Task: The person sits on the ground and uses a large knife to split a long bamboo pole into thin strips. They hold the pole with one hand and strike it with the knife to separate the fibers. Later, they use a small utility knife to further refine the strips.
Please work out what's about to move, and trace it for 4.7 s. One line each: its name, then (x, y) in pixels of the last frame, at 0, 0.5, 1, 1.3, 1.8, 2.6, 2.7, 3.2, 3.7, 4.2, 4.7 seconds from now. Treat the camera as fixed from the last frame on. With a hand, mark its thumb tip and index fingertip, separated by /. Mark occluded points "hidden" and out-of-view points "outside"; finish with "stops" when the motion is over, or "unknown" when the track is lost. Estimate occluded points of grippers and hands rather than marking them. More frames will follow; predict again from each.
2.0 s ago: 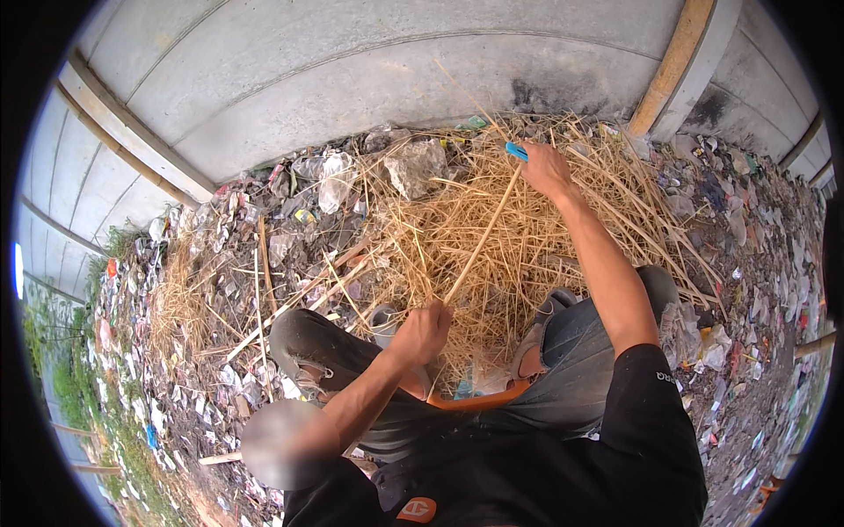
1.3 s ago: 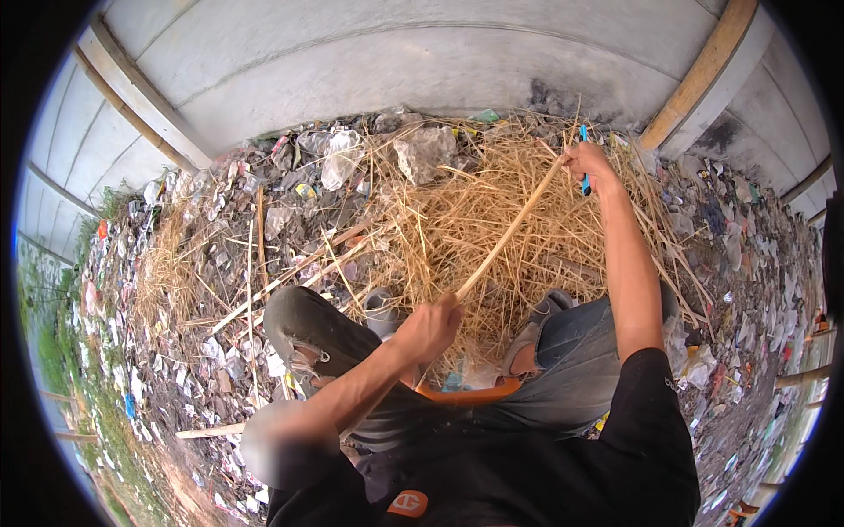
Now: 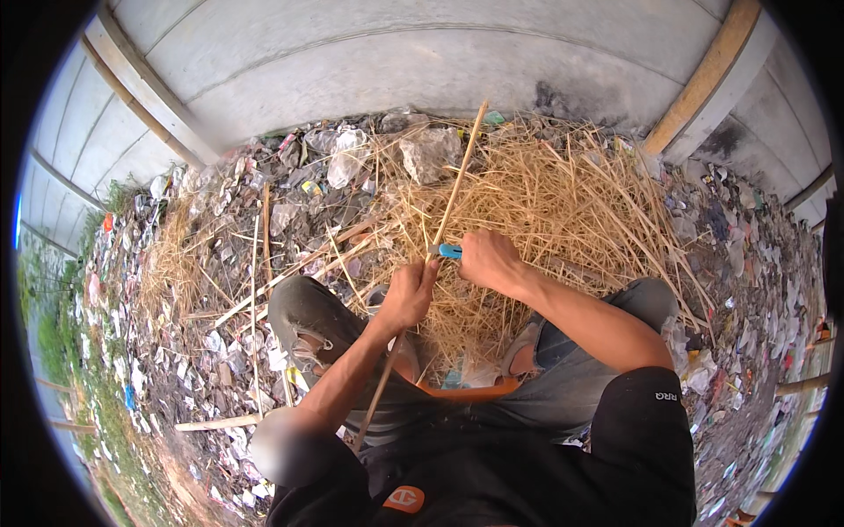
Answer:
long thin bamboo strip: (437, 240) (450, 266) (439, 252) (469, 270) (470, 271) (464, 263) (466, 264) (471, 268) (479, 276) (443, 233) (432, 225)
blue utility knife: (452, 252) (498, 199) (457, 239) (537, 176) (545, 172) (549, 147) (551, 150) (554, 145) (598, 151) (561, 159) (443, 247)
left hand: (435, 262)/(425, 282) (445, 288)/(433, 302) (439, 276)/(428, 281) (455, 302)/(448, 304) (460, 298)/(448, 312) (452, 287)/(437, 307) (454, 289)/(439, 307) (457, 297)/(444, 305) (465, 304)/(447, 316) (433, 262)/(429, 291) (423, 250)/(424, 279)
right hand: (472, 257)/(477, 261) (513, 218)/(515, 222) (477, 237)/(482, 243) (547, 186)/(548, 196) (547, 187)/(547, 192) (536, 149)/(544, 130) (541, 151)/(547, 136) (552, 148)/(554, 145) (580, 140)/(582, 153) (551, 179)/(563, 184) (462, 258)/(467, 259)

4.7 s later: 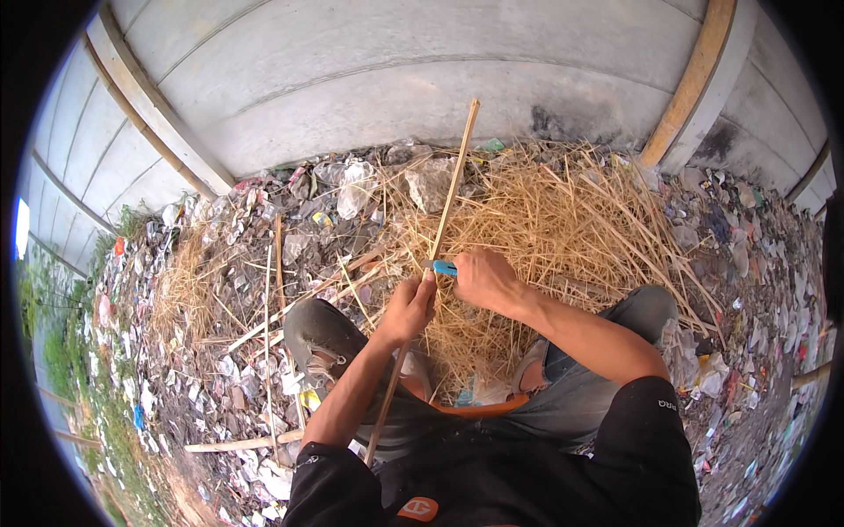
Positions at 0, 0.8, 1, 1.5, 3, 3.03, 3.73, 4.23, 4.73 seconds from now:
long thin bamboo strip: (437, 249) (458, 286) (476, 302) (475, 304) (489, 296) (486, 297) (430, 257) (471, 302) (437, 271)
blue utility knife: (447, 269) (492, 231) (540, 208) (546, 204) (601, 168) (600, 167) (441, 280) (548, 206) (445, 287)
left hand: (429, 272)/(430, 300) (453, 315)/(449, 322) (466, 330)/(458, 334) (465, 331)/(456, 344) (466, 328)/(455, 346) (467, 328)/(456, 346) (421, 282)/(423, 305) (457, 329)/(446, 342) (434, 305)/(424, 310)
right hand: (465, 278)/(471, 279) (509, 236)/(513, 242) (546, 216)/(547, 225) (541, 217)/(543, 222) (576, 156)/(577, 165) (581, 155)/(581, 164) (459, 287)/(462, 292) (552, 223)/(553, 228) (466, 293)/(471, 295)

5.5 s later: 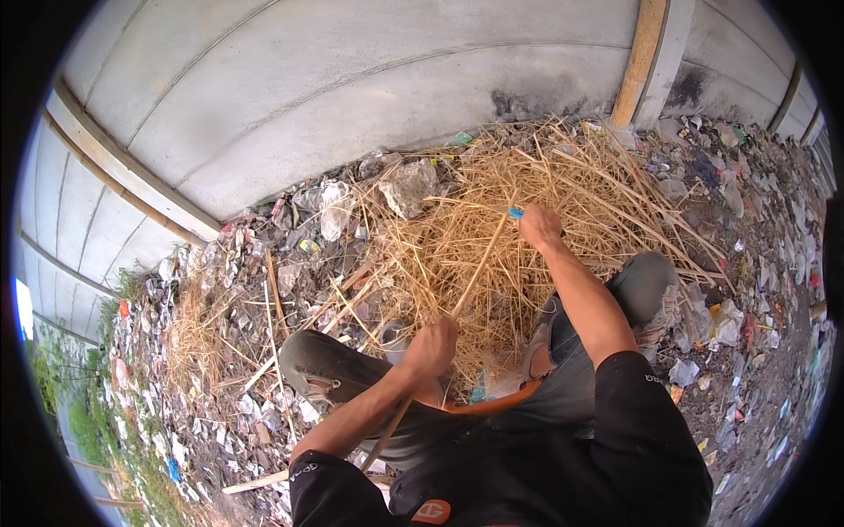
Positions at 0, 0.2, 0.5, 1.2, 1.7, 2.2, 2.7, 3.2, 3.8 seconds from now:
long thin bamboo strip: (462, 302) (470, 309) (461, 310) (447, 304) (455, 310) (463, 306) (404, 274) (411, 284) (469, 292)
blue utility knife: (517, 213) (535, 223) (524, 221) (516, 194) (516, 198) (556, 191) (436, 237) (426, 278) (538, 175)
left hand: (448, 340)/(448, 327) (448, 362)/(449, 340) (453, 352)/(446, 344) (439, 337)/(440, 328) (443, 342)/(443, 334) (453, 335)/(443, 343) (405, 290)/(409, 311) (415, 311)/(410, 314) (465, 323)/(457, 324)
right hand: (529, 220)/(531, 227) (545, 227)/(547, 233) (523, 236)/(525, 240) (504, 197)/(509, 182) (514, 200)/(515, 193) (539, 185)/(541, 198) (449, 249)/(457, 249) (441, 267)/(449, 275) (545, 180)/(547, 185)

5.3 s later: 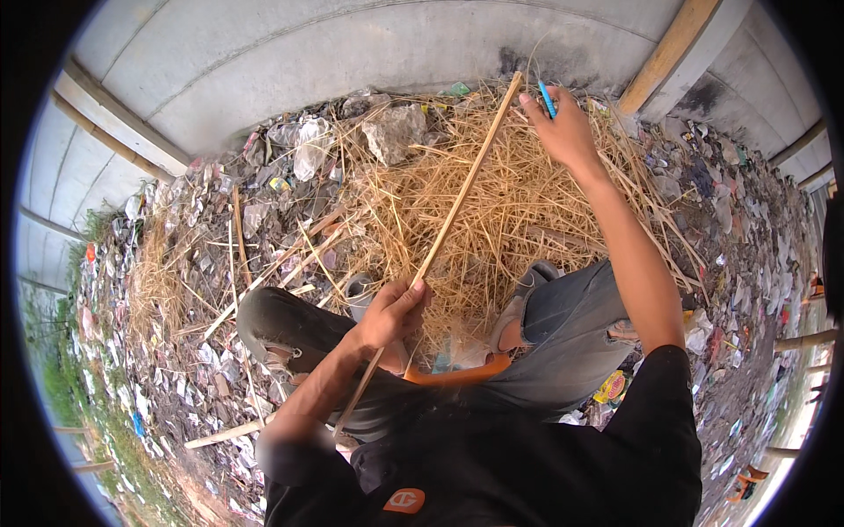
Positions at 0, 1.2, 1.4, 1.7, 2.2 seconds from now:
blue utility knife: (547, 100) (512, 132) (543, 98) (526, 105) (472, 162)
left hand: (420, 283)/(426, 305) (427, 290)/(438, 268) (432, 298)/(438, 272) (422, 296)/(433, 271) (416, 280)/(425, 256)
right hand: (523, 98)/(545, 97) (515, 124)/(542, 160) (546, 90)/(571, 133) (526, 100)/(551, 133) (460, 163)/(495, 180)

